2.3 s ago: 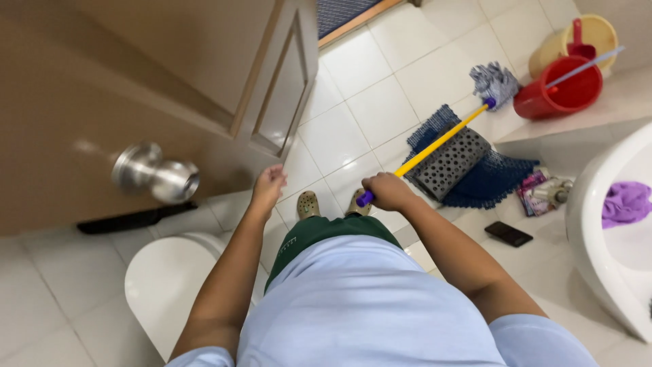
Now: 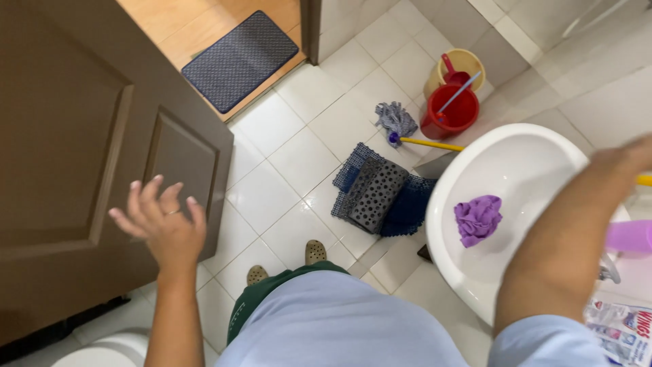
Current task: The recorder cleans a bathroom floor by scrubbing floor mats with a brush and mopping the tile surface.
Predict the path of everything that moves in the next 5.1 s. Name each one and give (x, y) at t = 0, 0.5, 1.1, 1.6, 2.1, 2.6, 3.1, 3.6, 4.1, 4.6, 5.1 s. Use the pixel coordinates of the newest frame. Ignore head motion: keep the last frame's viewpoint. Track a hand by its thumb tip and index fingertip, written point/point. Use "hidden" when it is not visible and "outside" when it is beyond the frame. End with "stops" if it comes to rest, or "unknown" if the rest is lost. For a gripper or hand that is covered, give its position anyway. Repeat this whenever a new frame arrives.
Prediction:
brown paneled door: (92, 163) (59, 99) (125, 97) (191, 43) (351, 39) (355, 51) (273, 31) outside outside outside outside
left hand: (187, 202)/(177, 193) (151, 169)/(124, 138) (1, 171)/outside (144, 165)/(64, 129) (280, 220)/(285, 187) (366, 136)/(403, 116) (419, 85)/(451, 54) outside outside outside outside

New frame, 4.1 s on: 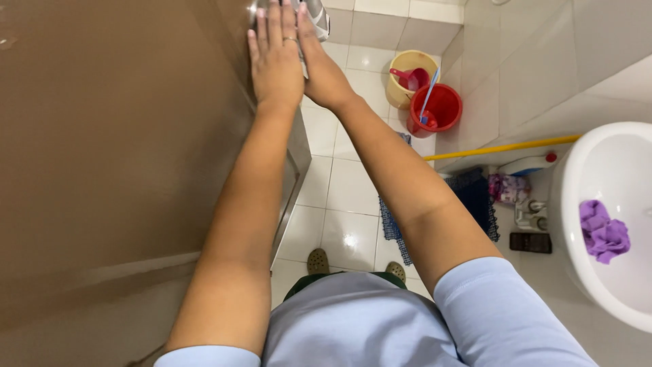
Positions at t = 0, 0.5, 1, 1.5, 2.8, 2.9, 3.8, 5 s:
yellow-handled string mop: (494, 150) (494, 150) (494, 150) (494, 150) (504, 168) (485, 166) (392, 153) (358, 167)
brown paneled door: (122, 163) (127, 159) (162, 147) (226, 142) stops
left hand: (294, 46)/(287, 1) (269, 21)/outside (300, 55)/(290, 11) (461, 144)/(479, 111) (499, 139)/(530, 107) (488, 143)/(524, 115) (421, 152)/(417, 152) (381, 171)/(381, 172)
right hand: (289, 73)/(304, 7) (264, 49)/(272, 0) (304, 68)/(311, 24) (505, 135)/(542, 123) outside/(630, 153) (623, 144)/(592, 157) (428, 157)/(429, 162) (396, 189)/(391, 186)

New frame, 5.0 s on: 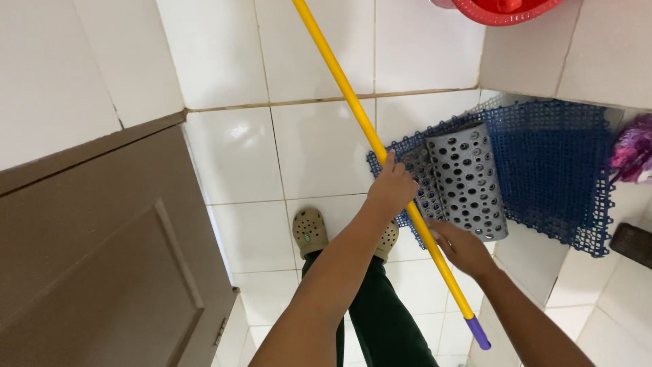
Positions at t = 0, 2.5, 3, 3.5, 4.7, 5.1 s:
yellow-handled string mop: (359, 114) (410, 126) (412, 132) (414, 126) (384, 114) (400, 146)
left hand: (403, 191)/(403, 189) (501, 251)/(505, 235) (501, 254)/(507, 242) (507, 255)/(514, 243) (468, 223)/(469, 207) (501, 291)/(499, 274)
right hand: (438, 233)/(427, 218) outside unknown

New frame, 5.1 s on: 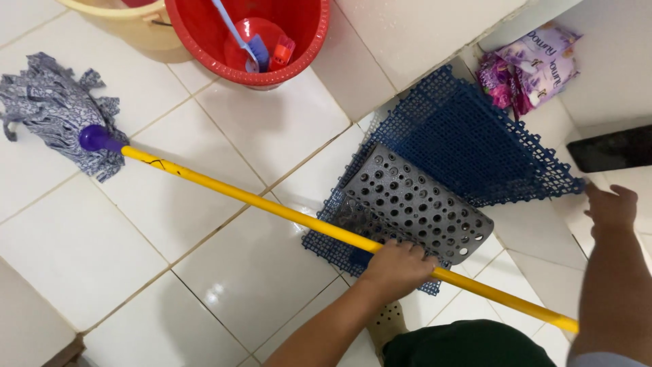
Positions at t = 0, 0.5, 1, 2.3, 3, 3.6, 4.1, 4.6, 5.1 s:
yellow-handled string mop: (301, 218) (285, 224) (292, 226) (295, 229) (296, 223) (233, 198) (277, 240) (293, 300) outside
left hand: (429, 282)/(420, 268) (422, 296)/(420, 288) (424, 293)/(418, 276) (424, 286)/(422, 272) (427, 283)/(424, 267) (333, 240)/(326, 228) (387, 292)/(387, 278) outside outside

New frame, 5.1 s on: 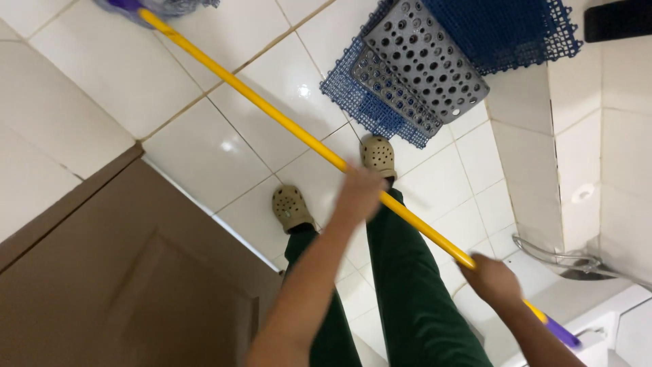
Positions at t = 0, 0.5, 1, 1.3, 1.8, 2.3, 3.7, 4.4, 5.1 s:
yellow-handled string mop: (311, 141) (226, 171) (371, 225) (396, 246) (325, 222) (348, 210) (283, 208) (364, 219) (363, 222)
left hand: (380, 187)/(380, 187) (269, 197)/(260, 176) (448, 304)/(446, 291) (467, 326)/(468, 317) (297, 199)/(311, 172) (376, 202)/(372, 180) (287, 181)/(270, 162) (439, 265)/(437, 264) (417, 256)/(416, 252)
right hand: (456, 264)/(472, 269) (347, 307)/(360, 288) outside outside (402, 318)/(413, 297) (471, 358)/(478, 325) (381, 319)/(396, 299) (552, 347)/(552, 324) (518, 355)/(520, 345)

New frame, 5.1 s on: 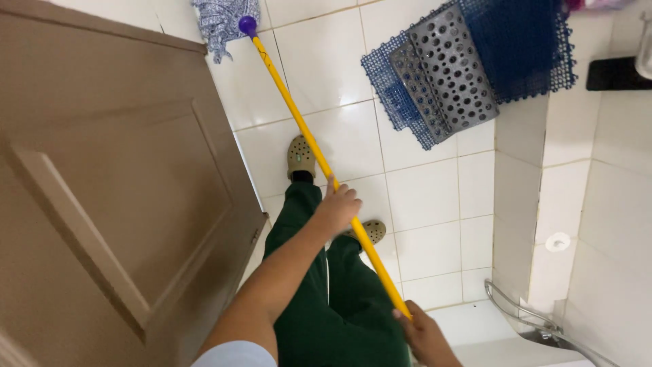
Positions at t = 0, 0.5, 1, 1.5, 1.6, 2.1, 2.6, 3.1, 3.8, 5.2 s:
yellow-handled string mop: (321, 161) (270, 73) (370, 145) (414, 154) (419, 153) (427, 156) (325, 138) (270, 54) outside outside
left hand: (352, 211)/(353, 208) (264, 58)/(268, 35) (378, 176)/(393, 168) (420, 185)/(427, 182) (423, 192)/(435, 190) (428, 190)/(433, 193) (340, 173)/(344, 162) (272, 65)/(268, 42) (205, 15)/outside outside
right hand: (398, 307)/(404, 306) (290, 158)/(299, 166) (396, 290)/(398, 304) (410, 299)/(414, 312) (418, 311)/(419, 322) (419, 304)/(420, 316) (356, 276)/(358, 275) (300, 170)/(304, 176) (271, 43)/(280, 54) outside

